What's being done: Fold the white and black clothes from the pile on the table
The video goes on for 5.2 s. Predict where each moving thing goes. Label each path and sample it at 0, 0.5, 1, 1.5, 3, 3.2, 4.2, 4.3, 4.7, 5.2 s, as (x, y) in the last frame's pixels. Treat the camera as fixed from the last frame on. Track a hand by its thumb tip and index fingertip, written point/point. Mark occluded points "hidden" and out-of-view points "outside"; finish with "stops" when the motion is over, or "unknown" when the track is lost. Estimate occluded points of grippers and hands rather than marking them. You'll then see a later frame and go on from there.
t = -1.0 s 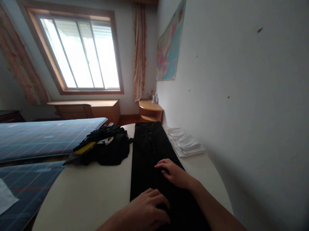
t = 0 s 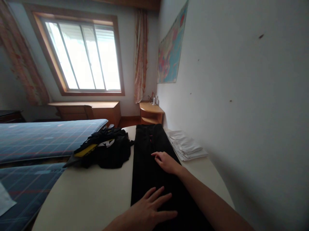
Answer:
black trousers: (156, 171) (156, 171) (156, 171) (156, 171) (161, 184) (160, 185) (158, 190) (158, 190) (157, 174) (154, 169)
left hand: (162, 227)/(178, 215) (163, 221)/(176, 213) (163, 228)/(177, 215) (150, 203)/(156, 180) unknown
right hand: (155, 159)/(152, 155) (150, 149)/(149, 146) (150, 154)/(149, 149) (160, 200)/(154, 178) outside outside unknown

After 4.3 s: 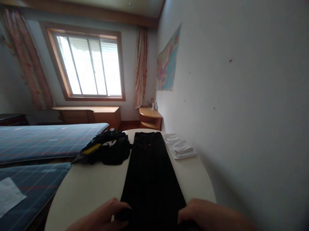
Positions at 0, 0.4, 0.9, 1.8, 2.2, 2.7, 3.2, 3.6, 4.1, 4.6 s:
black trousers: (152, 176) (151, 166) (149, 164) (149, 180) (150, 184) (149, 180) (151, 172) (150, 166) (150, 168) (150, 171)
left hand: (121, 218)/(129, 210) (136, 149)/(136, 153) (136, 181)/(141, 169) outside (137, 194)/(140, 186) (139, 193)/(142, 184) (142, 155)/(147, 151) (140, 139)/(143, 137) (136, 142)/(138, 137) (144, 152)/(143, 147)

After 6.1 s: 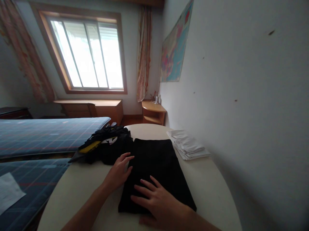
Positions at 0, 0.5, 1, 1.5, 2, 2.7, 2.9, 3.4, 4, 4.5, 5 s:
black trousers: (154, 172) (155, 176) (153, 185) (151, 191) (151, 190) (150, 179) (150, 179) (150, 181) (150, 181) (150, 180) (150, 199)
left hand: (130, 166)/(134, 158) (131, 160)/(133, 161) (136, 170)/(140, 161) (135, 166)/(138, 158) (134, 167)/(135, 161) (135, 145)/(137, 141) (135, 144)/(136, 141) (136, 147)/(137, 143) (136, 146)/(138, 144) (136, 145)/(138, 142) (123, 170)/(127, 163)
right hand: (139, 227)/(130, 200) (145, 215)/(148, 213) outside (155, 167)/(155, 156) (161, 163)/(164, 158) (166, 147)/(164, 141) (166, 146)/(164, 139) (168, 153)/(170, 139) (168, 163)/(168, 142) (171, 151)/(166, 140) (186, 172)/(173, 159)

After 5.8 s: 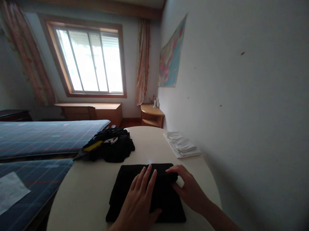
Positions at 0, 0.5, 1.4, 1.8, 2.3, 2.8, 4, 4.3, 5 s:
black trousers: (157, 192) (152, 191) (147, 185) (148, 192) (146, 193) (145, 195) (146, 196) (155, 183) (157, 180)
left hand: (154, 204)/(156, 171) (154, 160)/(153, 160) (158, 208)/(168, 196) (127, 212)/(143, 184) (107, 213)/(132, 188) (112, 221)/(125, 211) (131, 170)/(130, 169) (143, 154)/(143, 151) (143, 151)/(144, 149)
right hand: (176, 184)/(167, 174) (167, 171)/(171, 157) (173, 171)/(168, 166) (169, 217)/(158, 186) (165, 195)/(159, 190) (160, 228)/(161, 211) (151, 172)/(153, 170) (161, 163)/(164, 163) (154, 162)/(154, 160)

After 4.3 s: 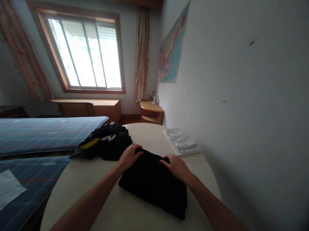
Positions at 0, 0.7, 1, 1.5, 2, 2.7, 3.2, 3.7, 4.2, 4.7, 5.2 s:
black trousers: (154, 182) (156, 178) (165, 168) (171, 142) (183, 134) (181, 138) (184, 137) stops
black T-shirt with yellow and white print: (101, 142) (101, 142) (101, 142) (101, 142) (101, 142) (101, 142) (101, 142) (101, 142) (104, 140) (120, 137) (137, 150)
left hand: (142, 152)/(142, 149) (142, 149)/(143, 147) (137, 149)/(138, 146) (141, 158)/(142, 152) (141, 158)/(143, 152) (141, 158)/(143, 152) (142, 157)/(143, 152) (123, 138)/(122, 132) (106, 138)/(105, 133) (132, 142)/(139, 142) (147, 155)/(148, 140)
right hand: (160, 161)/(163, 161) (153, 160)/(154, 158) (165, 149)/(165, 147) (170, 127)/(172, 125) (182, 122)/(186, 122) (178, 127)/(182, 125) (169, 134)/(172, 131) (155, 154)/(157, 147) (155, 154)/(157, 147) (154, 154)/(156, 147) (160, 154)/(155, 150)

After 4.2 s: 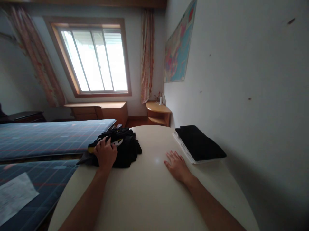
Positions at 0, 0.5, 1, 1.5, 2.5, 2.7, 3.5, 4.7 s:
black T-shirt with yellow and white print: (110, 145) (126, 143) (145, 158) (151, 171) (139, 187) (141, 196) (138, 199) (141, 176)
left hand: (112, 143)/(111, 138) (140, 149)/(147, 149) (157, 164)/(157, 147) (155, 158)/(155, 158) (147, 180)/(148, 179) (158, 196)/(155, 197) (146, 188)/(142, 189) (136, 158)/(135, 151)
right hand: (165, 161)/(167, 153) (165, 162)/(166, 153) (172, 163)/(166, 158) (176, 149)/(175, 148) (172, 161)/(170, 160) (171, 159)/(169, 160) (172, 174)/(161, 164) (163, 178)/(159, 164)

